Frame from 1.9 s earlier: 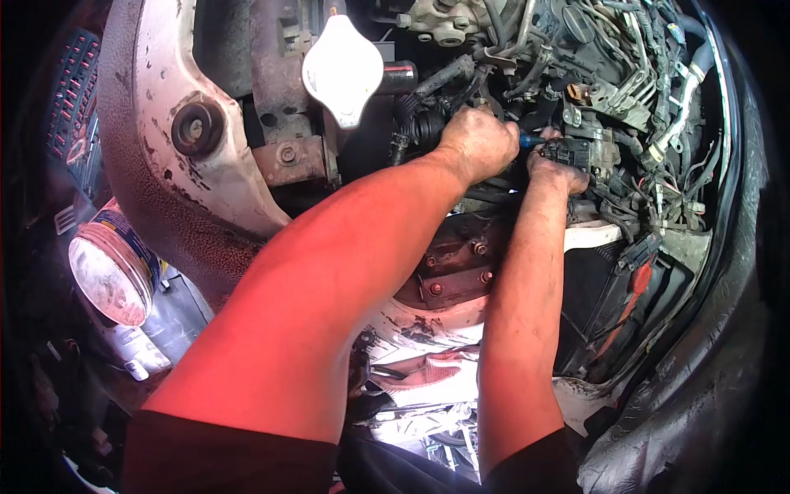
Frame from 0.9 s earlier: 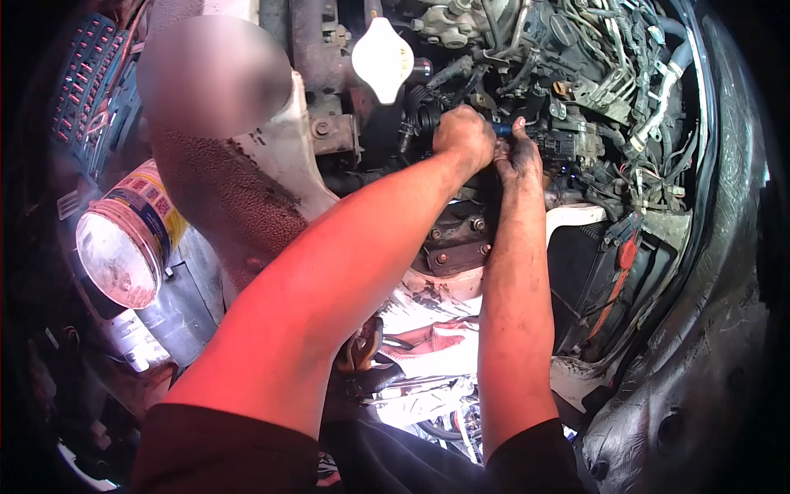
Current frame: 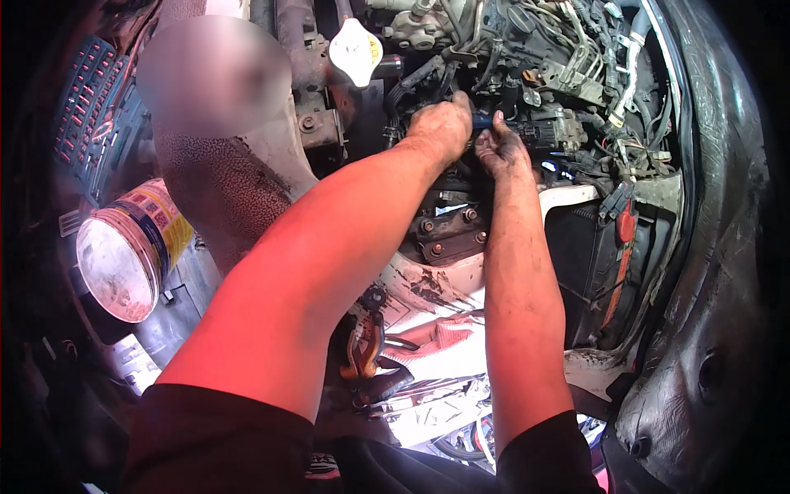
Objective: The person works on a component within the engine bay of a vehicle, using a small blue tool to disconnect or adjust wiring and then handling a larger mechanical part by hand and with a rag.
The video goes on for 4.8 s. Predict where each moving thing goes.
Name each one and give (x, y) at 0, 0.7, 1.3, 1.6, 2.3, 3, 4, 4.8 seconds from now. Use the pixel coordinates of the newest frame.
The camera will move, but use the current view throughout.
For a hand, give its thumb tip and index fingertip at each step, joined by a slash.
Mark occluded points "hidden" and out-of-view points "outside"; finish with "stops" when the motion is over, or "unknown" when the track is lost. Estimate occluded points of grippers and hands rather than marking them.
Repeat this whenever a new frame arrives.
left hand: (461, 127)/(450, 112) (465, 143)/(451, 122) (465, 138)/(451, 128) (462, 140)/(451, 112) (471, 133)/(454, 104) (461, 128)/(448, 115) (465, 132)/(453, 109) (477, 130)/(452, 111)

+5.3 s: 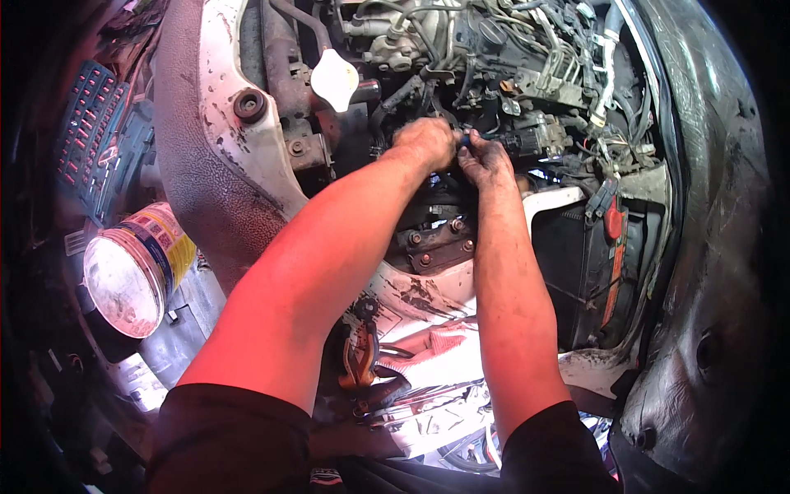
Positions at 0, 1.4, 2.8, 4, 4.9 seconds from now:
left hand: (462, 147)/(437, 127) (458, 135)/(435, 130) (454, 122)/(434, 130) (452, 129)/(433, 140) (447, 133)/(429, 148)
right hand: (474, 128)/(469, 127) (543, 158)/(525, 136) (541, 157)/(524, 132) (530, 167)/(520, 140) (531, 163)/(524, 140)

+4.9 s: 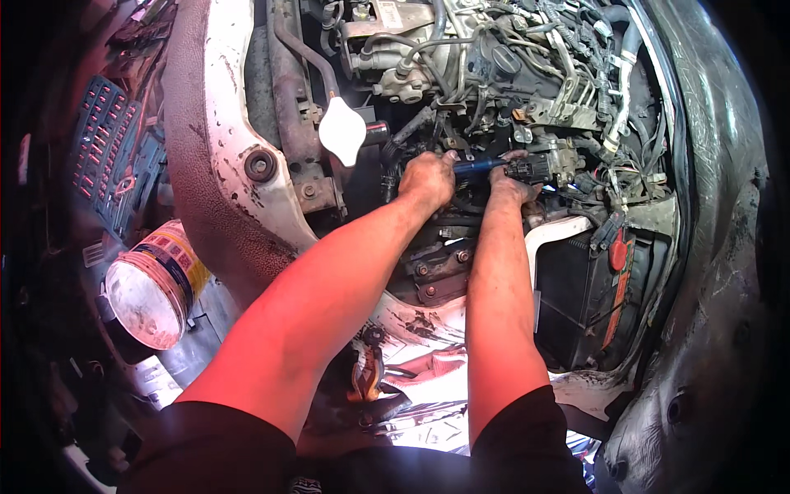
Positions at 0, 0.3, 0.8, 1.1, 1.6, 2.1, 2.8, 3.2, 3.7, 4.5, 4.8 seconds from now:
blue-handled hand tool: (474, 167) (474, 164) (481, 166) (481, 170) (486, 178) (514, 199) (560, 237) (560, 236) (560, 235) (562, 235) (557, 227)
left hand: (458, 159)/(441, 173) (461, 164)/(441, 164) (458, 160)/(436, 169) (468, 176)/(448, 185) (465, 191)/(448, 185) (475, 227)/(470, 211) (526, 152)/(532, 160) (531, 160)/(538, 168) stops
right hand: (543, 183)/(537, 160) (544, 182)/(539, 162) (541, 181)/(538, 164) (542, 183)/(537, 160) (540, 181)/(534, 160) (541, 203)/(519, 184) (556, 240)/(562, 230) stops

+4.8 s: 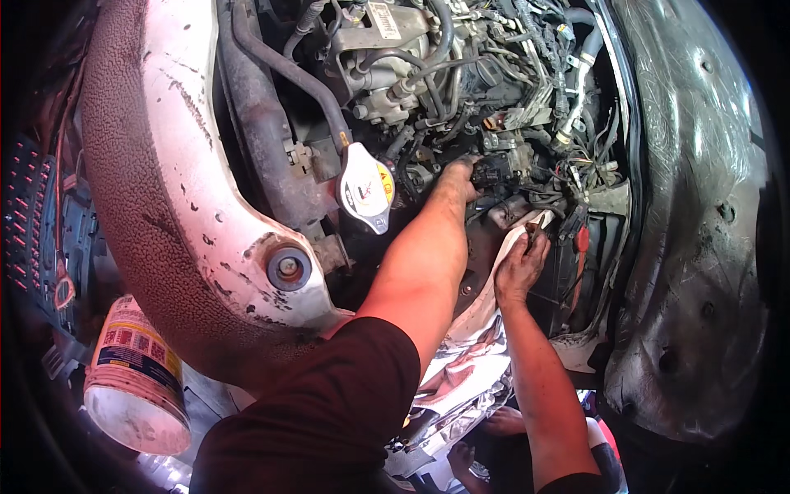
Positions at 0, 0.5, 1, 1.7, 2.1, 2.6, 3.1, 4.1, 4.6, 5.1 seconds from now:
blue-handled hand tool: (531, 231) (538, 241) (537, 239) (539, 241) (539, 240) (539, 240) (539, 241) (563, 230) hidden hidden
left hand: (488, 166)/(493, 169) (489, 165)/(493, 167) (488, 164)/(492, 165) (490, 164)/(494, 166) (490, 165)/(494, 166) (491, 163)/(495, 165) (488, 164)/(493, 167) (497, 256)/(495, 252) (454, 203)/(446, 200) (473, 189)/(461, 187)
right hand: (533, 245)/(537, 237) (533, 245)/(537, 237) (533, 244)/(536, 236) (534, 244)/(537, 237) (534, 244)/(537, 236) (534, 244)/(537, 236) (534, 244)/(537, 236) (563, 216)/(550, 217) (500, 200)/(470, 195) (518, 193)/(496, 162)

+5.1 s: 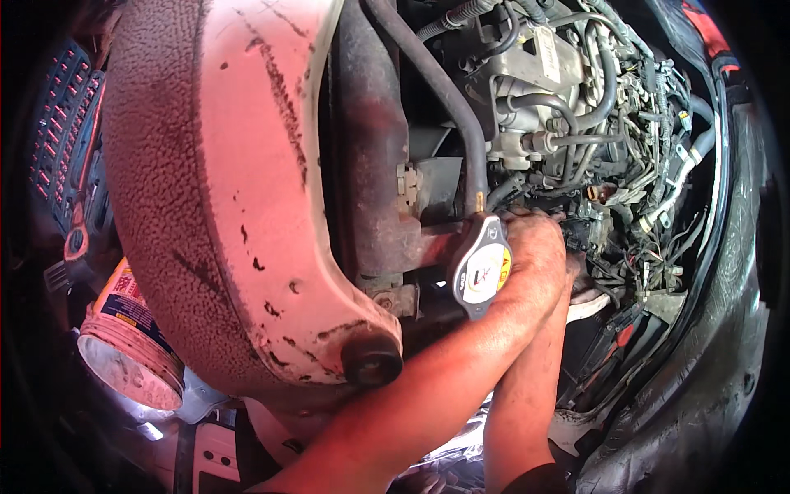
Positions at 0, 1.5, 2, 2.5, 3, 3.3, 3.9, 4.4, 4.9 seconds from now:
left hand: (545, 242)/(533, 234) (523, 229)/(517, 218) (525, 224)/(516, 210) (527, 224)/(518, 213) (522, 226)/(520, 209) (526, 219)/(525, 199) (524, 215)/(525, 195) (526, 214)/(529, 196) (532, 214)/(529, 200)
right hand: (579, 248)/(568, 210) (623, 272)/(614, 255) (604, 225)/(595, 208) (589, 231)/(584, 203) (585, 235)/(580, 203) (586, 238)/(580, 205) (585, 238)/(579, 203) (588, 239)/(586, 205) (626, 275)/(612, 257)

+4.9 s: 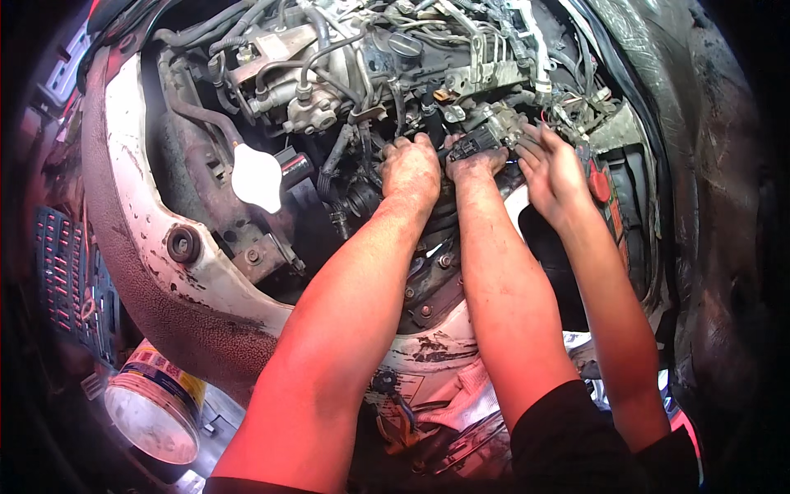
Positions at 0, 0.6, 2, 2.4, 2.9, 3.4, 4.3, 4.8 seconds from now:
left hand: (425, 156)/(418, 149) (414, 160)/(407, 146) (427, 166)/(424, 161) (426, 164)/(423, 159) (425, 184)/(424, 179) (421, 163)/(417, 165) (454, 154)/(452, 141) (420, 156)/(407, 151)
right hand: (549, 134)/(526, 133) (499, 146)/(471, 126) (506, 150)/(474, 129) (504, 153)/(472, 131) (500, 156)/(467, 135) (490, 152)/(472, 148) (237, 76)/(245, 37) (519, 160)/(507, 159)

